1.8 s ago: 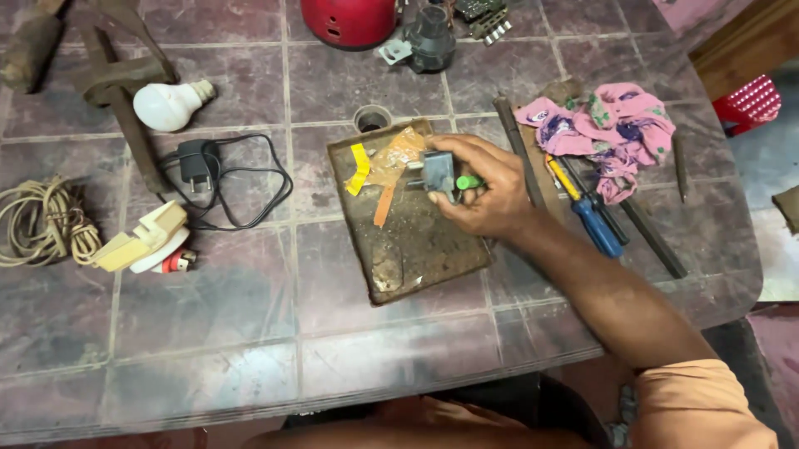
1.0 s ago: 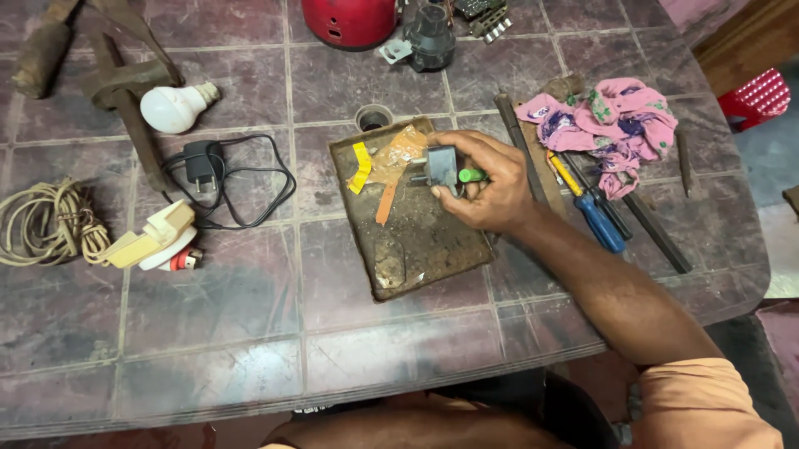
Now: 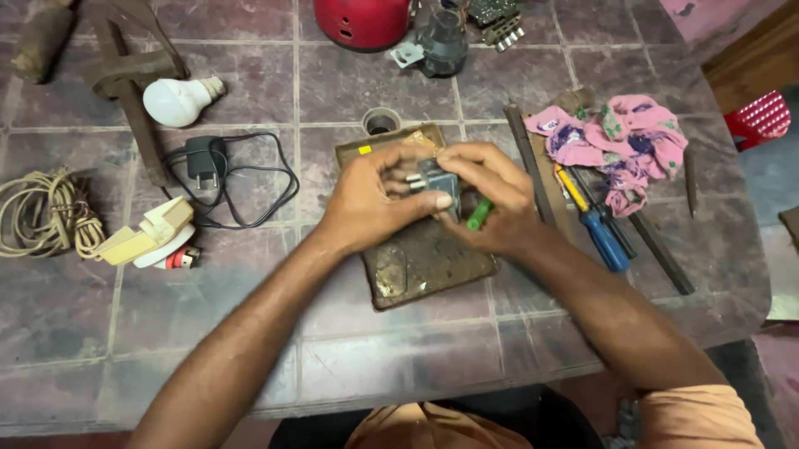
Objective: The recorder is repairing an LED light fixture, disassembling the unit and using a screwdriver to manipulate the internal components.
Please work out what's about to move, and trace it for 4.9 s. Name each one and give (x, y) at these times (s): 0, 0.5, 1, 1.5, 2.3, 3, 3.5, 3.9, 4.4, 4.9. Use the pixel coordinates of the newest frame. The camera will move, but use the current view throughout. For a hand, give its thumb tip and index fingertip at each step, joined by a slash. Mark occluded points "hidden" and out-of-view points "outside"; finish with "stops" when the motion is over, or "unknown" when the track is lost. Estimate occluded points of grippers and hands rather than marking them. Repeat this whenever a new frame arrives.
dark grey plug adapter without cable: (439, 185) (411, 181) (411, 180) (385, 162) (398, 166) (371, 178) (330, 191) (383, 180) (444, 181) (426, 207)
green-handled screwdriver: (478, 215) (518, 176) (526, 210) (476, 196) (735, 34) (670, 73) (700, 47) (503, 157) (514, 188) (487, 202)
rusty metal tray with scraps: (416, 227) (416, 227) (416, 227) (419, 224) (630, 43) (615, 61) (631, 52) stops
left hand: (441, 202)/(428, 148) (425, 211)/(406, 156) (426, 205)/(401, 154) (407, 183)/(369, 141) (418, 178)/(383, 137) (389, 196)/(359, 159) (354, 207)/(330, 181) (404, 198)/(375, 151) (460, 202)/(453, 145) (441, 239)/(437, 174)
right hand: (435, 205)/(440, 157) (523, 172)/(503, 151) (526, 195)/(498, 181) (464, 201)/(471, 186) (690, 49)/(711, 42) (663, 72)/(680, 52) (673, 28)/(666, 40) (488, 165)/(476, 148) (489, 209)/(508, 157) (447, 227)/(449, 173)

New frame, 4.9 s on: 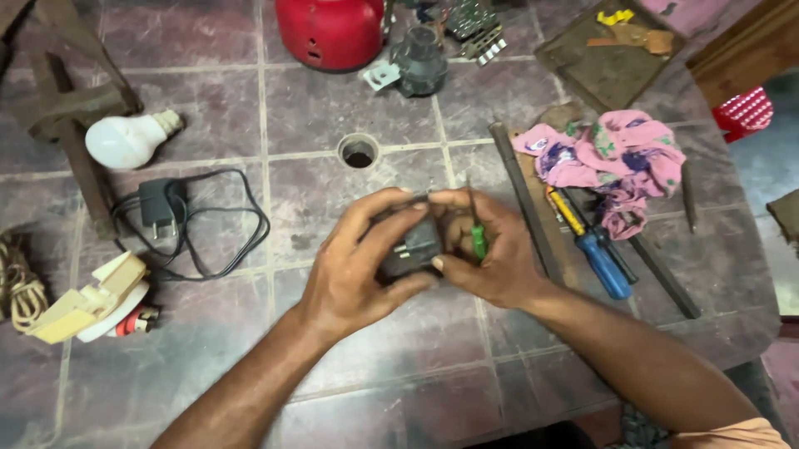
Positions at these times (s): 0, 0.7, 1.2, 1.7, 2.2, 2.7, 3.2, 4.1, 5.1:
dark grey plug adapter without cable: (412, 242) (410, 225) (421, 232) (424, 227) (418, 253) (410, 250) (411, 250) (374, 228) (376, 234)
green-handled screwdriver: (477, 231) (471, 245) (484, 232) (497, 220) (490, 229) (490, 235) (489, 236) (469, 223) (460, 248)
left hand: (431, 278)/(423, 213) (409, 246)/(403, 207) (408, 252)/(409, 201) (430, 265)/(388, 169) (428, 287)/(435, 214) (430, 269)/(424, 205) (430, 269)/(422, 202) (392, 233)/(371, 174) (385, 241)/(384, 189)
right hand: (436, 259)/(435, 201) (436, 248)/(445, 217) (447, 239)/(434, 203) (450, 233)/(441, 197) (444, 249)/(437, 223) (443, 258)/(431, 221) (442, 255)/(431, 224) (484, 229)/(477, 229) (458, 255)/(446, 246)

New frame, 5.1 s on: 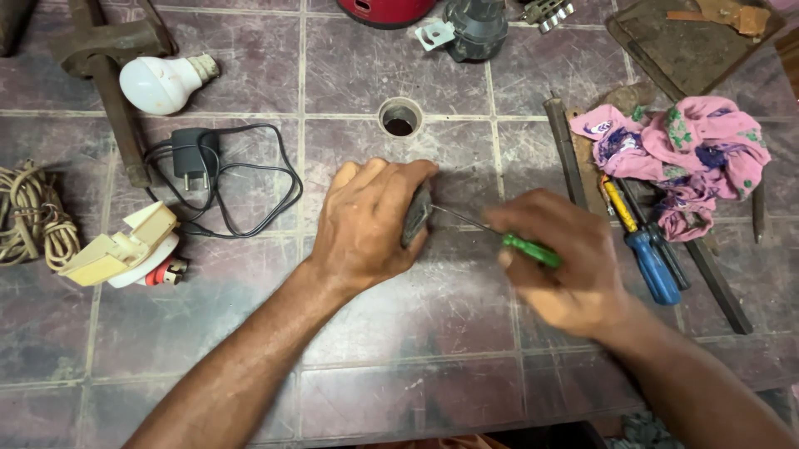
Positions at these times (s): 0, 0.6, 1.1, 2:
dark grey plug adapter without cable: (417, 212) (417, 216) (407, 209) (437, 235)
green-handled screwdriver: (506, 237) (493, 226) (530, 231) (477, 235)
left hand: (424, 221)/(432, 165) (419, 226)/(446, 177) (431, 220)/(432, 142) (463, 269)/(451, 170)
right hand: (502, 243)/(491, 233) (492, 242)/(470, 221) (523, 231)/(521, 224) (445, 262)/(441, 207)

